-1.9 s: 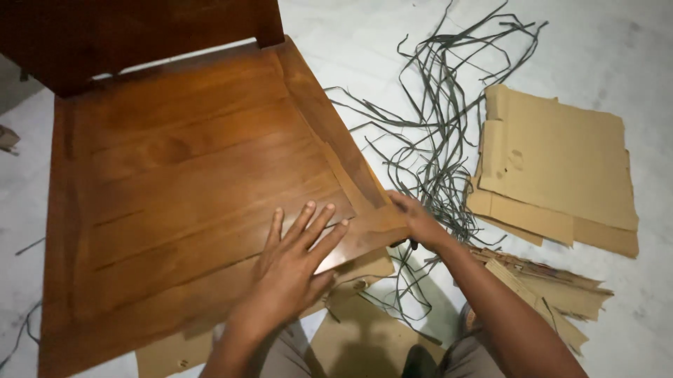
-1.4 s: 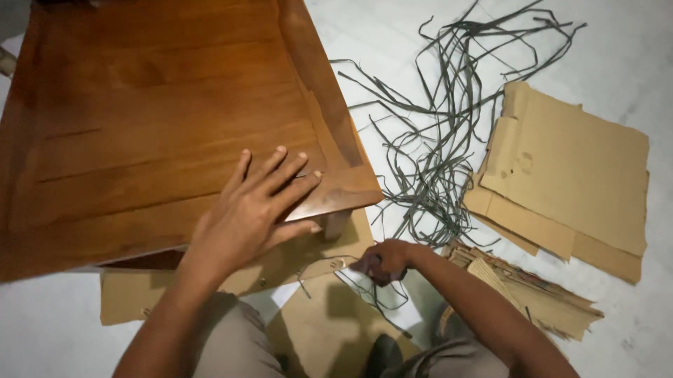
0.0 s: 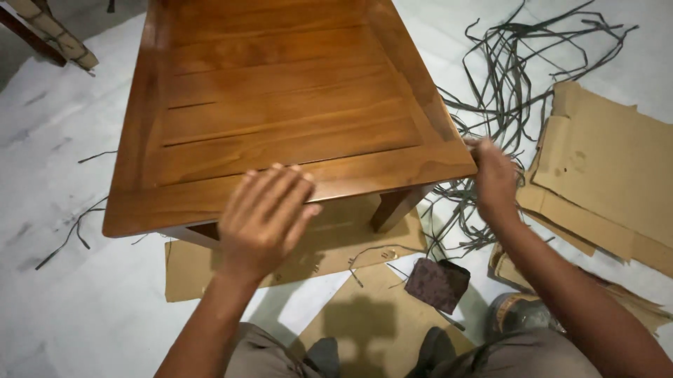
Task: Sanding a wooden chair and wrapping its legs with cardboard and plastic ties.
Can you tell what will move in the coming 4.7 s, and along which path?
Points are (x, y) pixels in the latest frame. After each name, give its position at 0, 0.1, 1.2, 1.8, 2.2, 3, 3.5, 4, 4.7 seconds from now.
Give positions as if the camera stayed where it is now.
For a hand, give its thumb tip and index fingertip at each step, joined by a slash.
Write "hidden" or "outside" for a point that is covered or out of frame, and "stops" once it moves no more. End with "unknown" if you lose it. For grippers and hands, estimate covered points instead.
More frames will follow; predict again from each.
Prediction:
folded cardboard strip: (616, 301) (616, 301) (616, 301) (616, 301) (616, 301) (616, 301) (616, 301) (616, 301) (602, 281)
long narrow cardboard strip: (580, 305) (580, 305) (580, 305) (580, 305) (580, 305) (608, 307) (626, 311) (638, 282) (588, 274)
left hand: (311, 203)/(308, 180) (290, 197)/(275, 167) (266, 168)/(262, 174) (428, 237)/(421, 236) (402, 240)/(400, 237) (391, 246)/(389, 242) (393, 247)/(394, 244) (401, 250)/(400, 248) (401, 246)/(401, 243)
right hand: (487, 140)/(464, 137) (514, 124)/(477, 119) (449, 113)/(448, 90) (476, 199)/(463, 202) (479, 272)/(478, 265) (543, 289)/(548, 274) (532, 277)/(541, 248) (529, 257)/(532, 253) (523, 271)/(535, 256)

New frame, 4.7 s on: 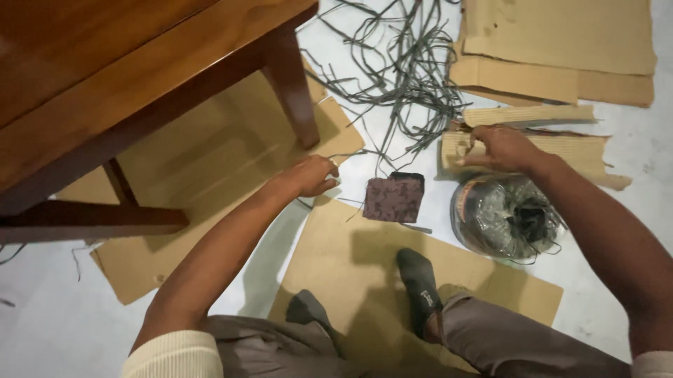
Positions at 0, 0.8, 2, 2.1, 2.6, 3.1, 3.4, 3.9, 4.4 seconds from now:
folded cardboard strip: (531, 145) (236, 132) (212, 112) (209, 112) (199, 132) (194, 121) (206, 137) (223, 170) (230, 177)
left hand: (333, 181)/(336, 178) (311, 134)/(307, 120) (294, 128)/(281, 116) (291, 130)/(279, 115) (267, 124)/(254, 111) (276, 128)/(248, 100) (288, 139)/(262, 105) (255, 131)/(238, 118) (279, 157)/(247, 128)
right hand: (462, 165)/(474, 145) (323, 85)/(325, 76) (276, 99)/(284, 50) (272, 98)/(281, 47) (270, 103)/(272, 61) (275, 110)/(285, 89) (264, 134)/(273, 100) (239, 153)/(254, 116) (243, 164)/(252, 111)

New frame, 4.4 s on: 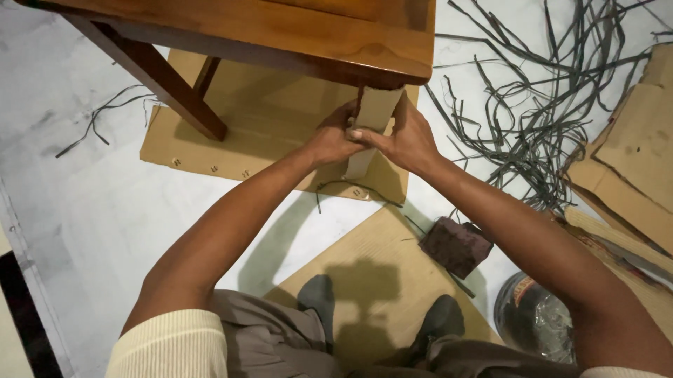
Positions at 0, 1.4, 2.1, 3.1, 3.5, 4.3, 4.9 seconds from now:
folded cardboard strip: (369, 128) (372, 131) (366, 128) (364, 127) (366, 124) (373, 126) (442, 121)
black plastic tie: (352, 184) (369, 191) (413, 164) (426, 167) (406, 158) (403, 169) (454, 153)
left hand: (380, 143)/(363, 106) (362, 202)/(348, 192) (393, 172)/(397, 179) (401, 178)/(403, 186) (390, 164)/(390, 172) (362, 165)/(349, 161) (362, 175)/(362, 164)
right hand: (353, 133)/(383, 92) (384, 216)/(382, 207) (439, 167)/(434, 154) (444, 146)/(439, 133) (423, 162)/(413, 167) (366, 126)/(385, 98) (485, 93)/(467, 111)

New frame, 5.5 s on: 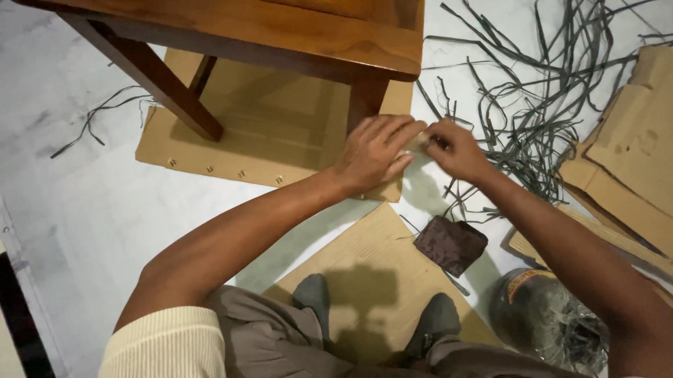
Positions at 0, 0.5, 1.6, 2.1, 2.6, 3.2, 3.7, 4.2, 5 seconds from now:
folded cardboard strip: (420, 141) (395, 136) (365, 126) (361, 125) (357, 126) (353, 124) (354, 125) (353, 123) (357, 115)
black plastic tie: (449, 189) (420, 174) (413, 166) (398, 163) (400, 157) (399, 156) (399, 158) (335, 96) (368, 112)
left hand: (411, 153)/(424, 122) (381, 149)/(347, 122) (396, 117)/(371, 94) (396, 118)/(374, 94) (383, 108)/(355, 93) (345, 103)/(331, 106) (330, 80)/(327, 84) (325, 111)/(328, 117) (366, 116)/(369, 121)
right hand: (427, 146)/(425, 139) (410, 135)/(405, 136) (409, 98)/(403, 90) (395, 95)/(380, 99) (351, 111)/(370, 94) (355, 108)/(371, 92) (349, 107)/(365, 91) (345, 103)/(370, 103) (387, 100)/(372, 93)

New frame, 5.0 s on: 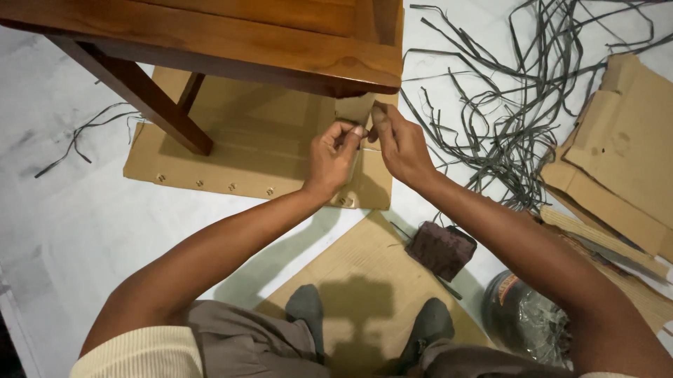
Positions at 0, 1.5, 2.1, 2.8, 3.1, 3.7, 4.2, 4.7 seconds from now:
folded cardboard strip: (353, 131) (352, 141) stops
black plastic tie: (364, 128) (347, 127) (356, 135) (364, 134) (364, 131) (364, 131) (355, 135) (364, 141)
left hand: (362, 132)/(365, 136) (368, 154)/(370, 150) (358, 145)/(358, 142) (361, 138)/(360, 138) (362, 139)/(356, 131) (356, 141)/(357, 137) stops
right hand: (382, 117)/(368, 109) (353, 135)/(358, 134) (367, 144)/(361, 137) (370, 138)/(366, 131) (370, 136)/(369, 134) (367, 134)/(370, 132) (368, 142)/(363, 140) (367, 141)/(371, 138)

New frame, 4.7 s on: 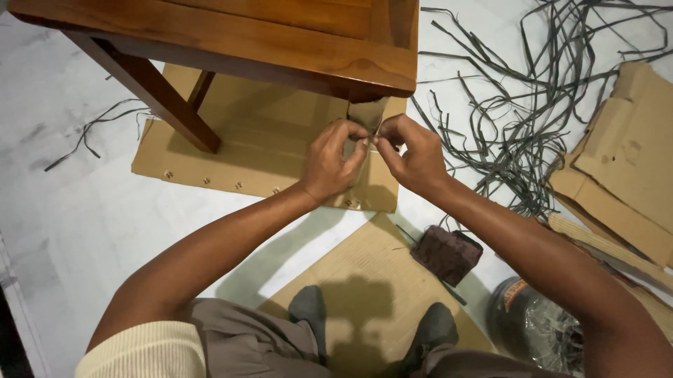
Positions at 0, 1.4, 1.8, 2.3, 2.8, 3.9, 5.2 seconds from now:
black plastic tie: (373, 136) (363, 134) (371, 135) (369, 127) (379, 121) (379, 127) (391, 118)
left hand: (364, 140)/(365, 135) (368, 149)/(362, 147) (367, 146)/(361, 150) (367, 152)/(360, 157) (369, 147)/(367, 148) (379, 135)/(372, 135) (379, 121)/(374, 124)
right hand: (377, 137)/(381, 134) (380, 145)/(377, 144) (396, 128)/(396, 129) (387, 113)/(398, 119) (395, 127)/(394, 125) (383, 139)/(383, 140) (390, 132)/(395, 128)

